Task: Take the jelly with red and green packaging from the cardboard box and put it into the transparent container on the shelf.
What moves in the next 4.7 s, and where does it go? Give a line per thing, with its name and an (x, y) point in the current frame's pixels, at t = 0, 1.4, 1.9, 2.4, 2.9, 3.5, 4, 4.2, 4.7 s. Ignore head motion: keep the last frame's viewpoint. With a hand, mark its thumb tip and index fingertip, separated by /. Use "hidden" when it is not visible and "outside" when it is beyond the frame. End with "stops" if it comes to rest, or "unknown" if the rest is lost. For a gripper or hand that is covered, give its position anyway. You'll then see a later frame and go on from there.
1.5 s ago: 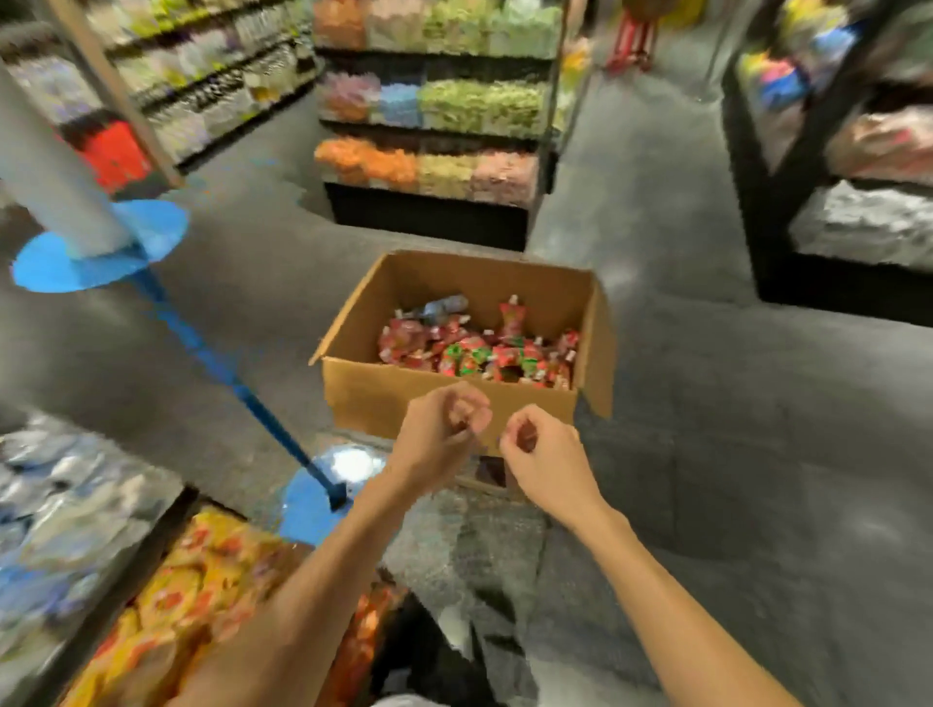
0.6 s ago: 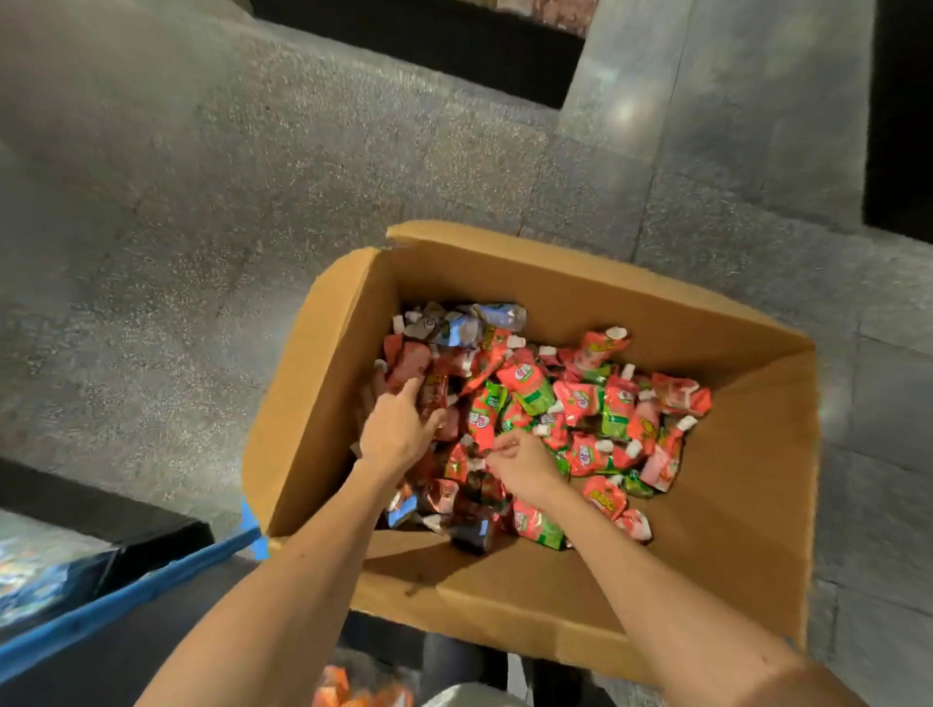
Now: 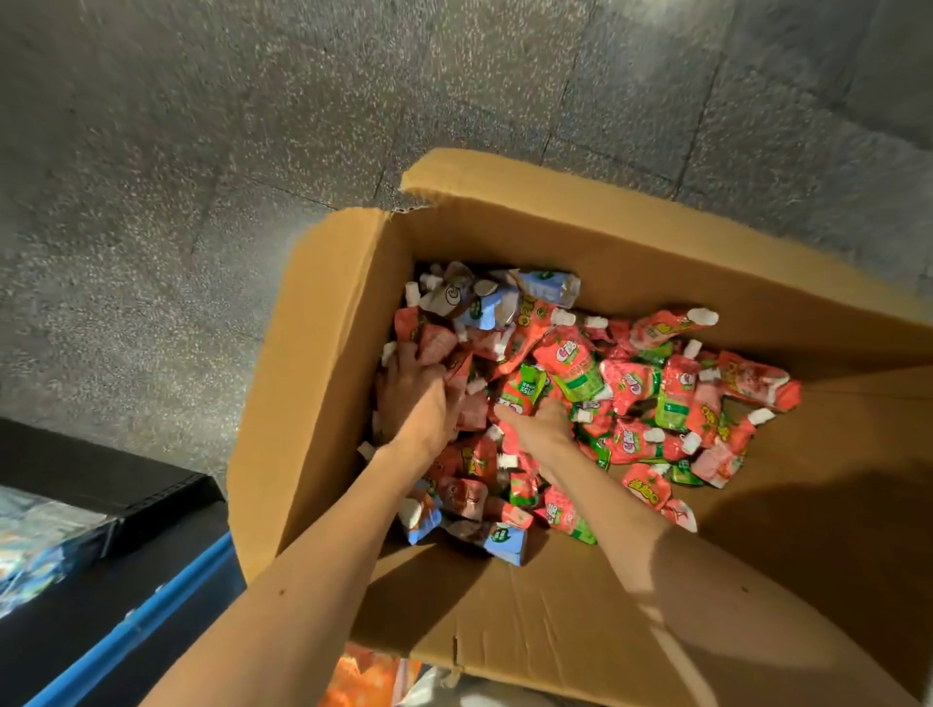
red jelly pouch: (434, 350) (419, 424) (457, 450) outside hidden hidden hidden hidden hidden
red jelly pouch: hidden (451, 446) (514, 470) outside hidden hidden hidden hidden hidden
red jelly pouch: hidden hidden (621, 445) outside hidden hidden hidden hidden hidden
red and green jelly pouch: (520, 391) (492, 404) (692, 332) outside hidden hidden hidden hidden hidden
left hand: (455, 406)/(439, 396) (463, 444)/(453, 432) (504, 456)/(510, 436) outside unknown
right hand: (497, 405)/(541, 400) (520, 431)/(517, 409) (674, 384)/(699, 382) outside unknown

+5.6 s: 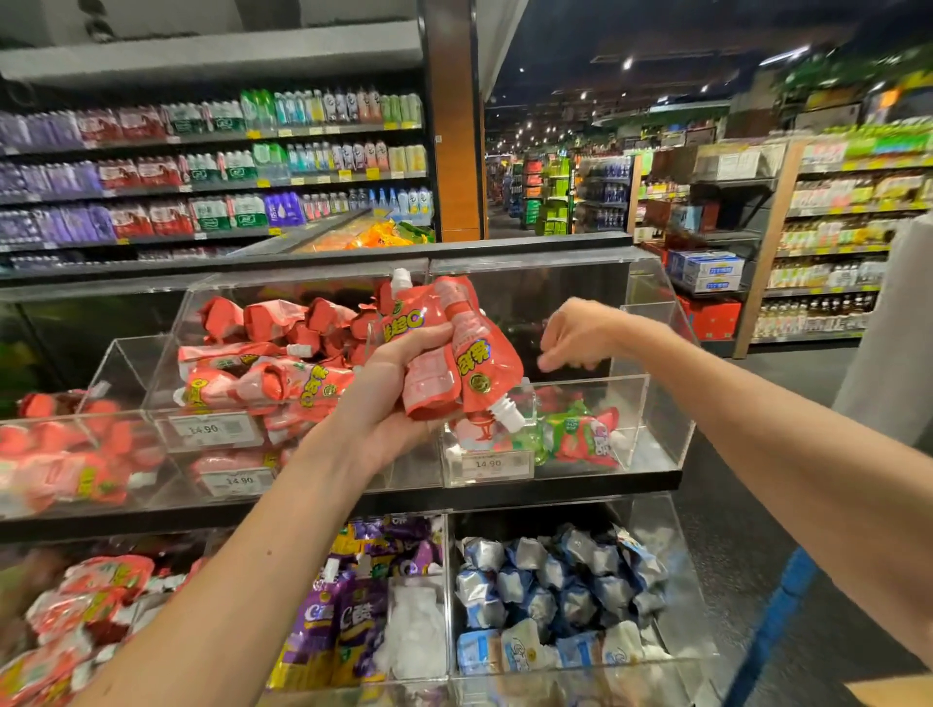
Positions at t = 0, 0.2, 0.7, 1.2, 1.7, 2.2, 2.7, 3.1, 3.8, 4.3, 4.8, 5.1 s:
red jelly pouch: (421, 350) (375, 354) (60, 557) outside outside outside (59, 414) (49, 408) stops
red jelly pouch: (480, 350) (438, 353) (169, 514) outside outside (6, 321) (22, 338) (19, 335) outside outside (18, 333) (87, 352)
red jelly pouch: hidden hidden hidden hidden outside (1, 305) (14, 311) (12, 308) (47, 345) (142, 412) (124, 410) (124, 410)
left hand: (460, 331)/(474, 325) (414, 336)/(439, 333) (137, 509)/(153, 512) outside outside (27, 371)/(35, 358) (77, 405)/(96, 399) (14, 362)/(43, 351) outside outside (36, 343)/(21, 311) (97, 377)/(112, 334)
right hand: (533, 369)/(550, 366) (442, 300)/(435, 356) (106, 523)/(102, 545) outside outside outside/(49, 324) (9, 339)/(61, 345) (2, 340)/(44, 346) (17, 358)/(104, 311) (139, 398)/(157, 381) (110, 408)/(121, 390) (82, 355)/(86, 355)

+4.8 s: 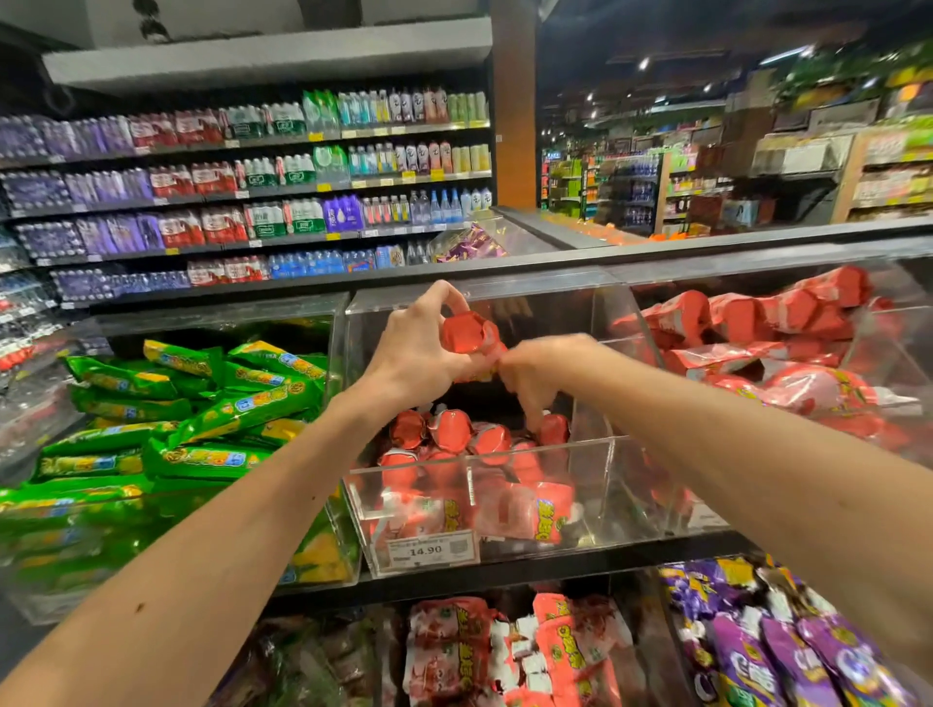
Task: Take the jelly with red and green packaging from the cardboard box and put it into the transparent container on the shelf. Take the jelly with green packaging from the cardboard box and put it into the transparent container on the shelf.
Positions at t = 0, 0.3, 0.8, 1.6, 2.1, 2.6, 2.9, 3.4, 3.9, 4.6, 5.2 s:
red jelly pouch: (469, 341) (505, 362) (509, 408) hidden hidden hidden hidden hidden hidden hidden hidden
left hand: (500, 352)/(466, 315) (516, 391)/(513, 340) (515, 425)/(513, 390) outside unknown
right hand: (531, 427)/(527, 405) (510, 365)/(523, 365) (510, 410)/(515, 390) outside unknown

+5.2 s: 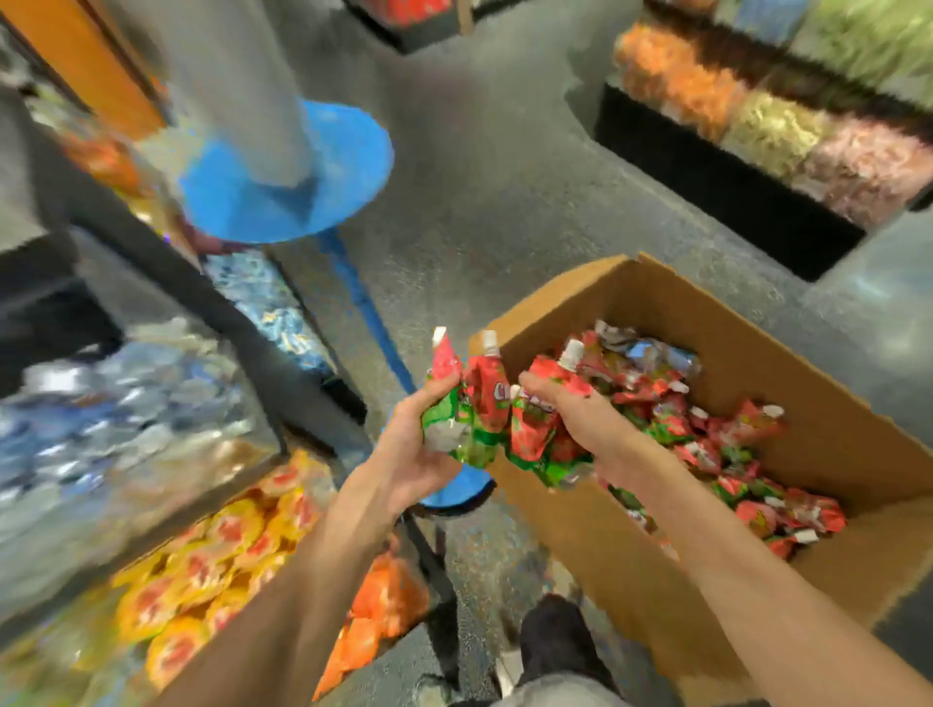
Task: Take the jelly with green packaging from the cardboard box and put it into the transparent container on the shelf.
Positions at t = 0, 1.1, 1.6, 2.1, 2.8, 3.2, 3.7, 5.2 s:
red and green jelly pouch: (449, 401) hidden hidden outside outside outside outside hidden
bunch of red and green jelly pouches: (548, 420) hidden hidden outside outside outside outside outside

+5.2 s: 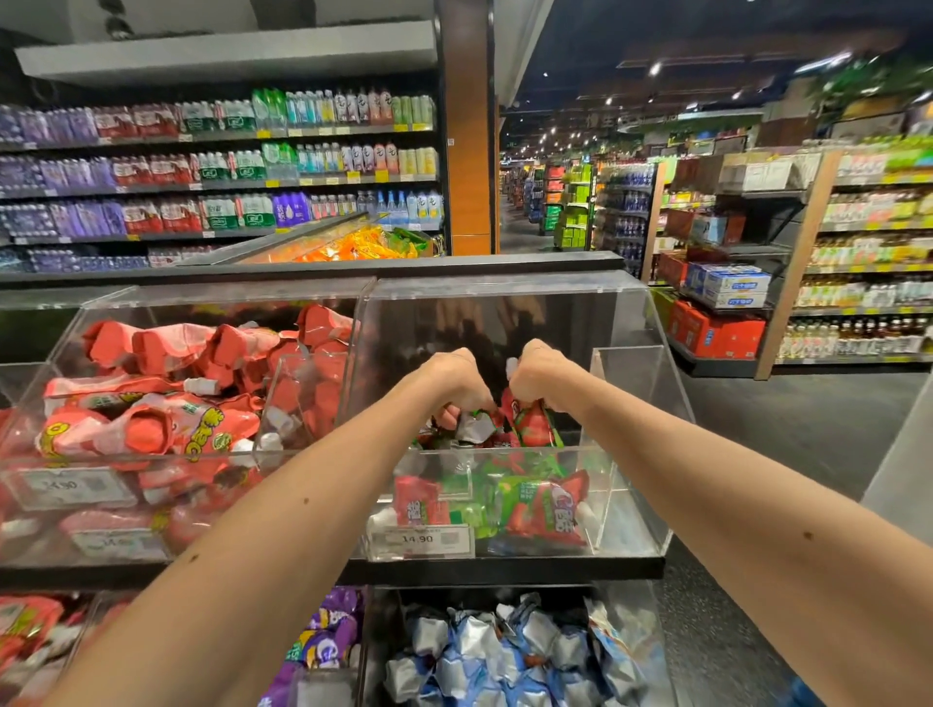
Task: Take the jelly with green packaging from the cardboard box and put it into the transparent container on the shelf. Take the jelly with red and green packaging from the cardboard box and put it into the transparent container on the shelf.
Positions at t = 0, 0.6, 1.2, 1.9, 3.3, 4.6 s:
bunch of red and green jelly pouches: (503, 418) (519, 444) hidden hidden hidden hidden
left hand: (496, 406)/(471, 397) (495, 448)/(498, 438) (566, 415)/(555, 424) outside outside outside
right hand: (512, 379)/(533, 356) (541, 441)/(538, 438) (575, 442)/(574, 434) outside outside outside

